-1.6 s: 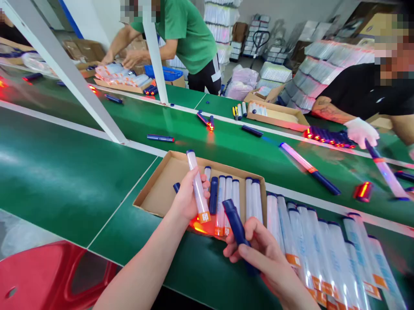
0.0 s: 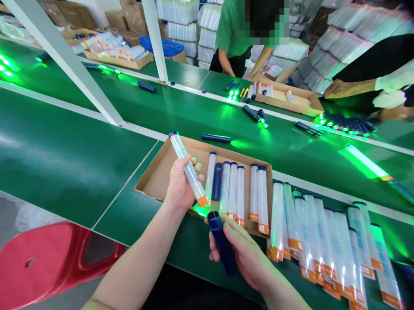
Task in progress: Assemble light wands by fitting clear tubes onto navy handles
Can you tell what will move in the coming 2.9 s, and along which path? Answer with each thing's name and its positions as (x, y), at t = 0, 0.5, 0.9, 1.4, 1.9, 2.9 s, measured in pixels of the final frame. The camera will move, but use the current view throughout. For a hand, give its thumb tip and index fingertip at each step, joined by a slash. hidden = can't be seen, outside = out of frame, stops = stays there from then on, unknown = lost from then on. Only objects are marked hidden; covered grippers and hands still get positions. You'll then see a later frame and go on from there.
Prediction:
clear tube with orange end: (189, 170) (200, 179) (166, 166) (160, 173) (181, 169) (218, 173)
unlit navy handle: (222, 244) (234, 255) (249, 193) (245, 183) stops
navy handle with lit LED: (189, 191) (189, 191) (189, 191) (189, 203) (224, 222) (231, 233)
left hand: (193, 155)/(188, 161) (202, 159)/(203, 167) (162, 150)/(166, 152) (155, 155)/(161, 159) (173, 145)/(178, 150) (232, 153)/(220, 159)
right hand: (223, 221)/(209, 224) (235, 239)/(222, 236) (244, 191)/(247, 180) (183, 192)/(183, 194) (222, 230)/(216, 217) (221, 228)/(217, 221)

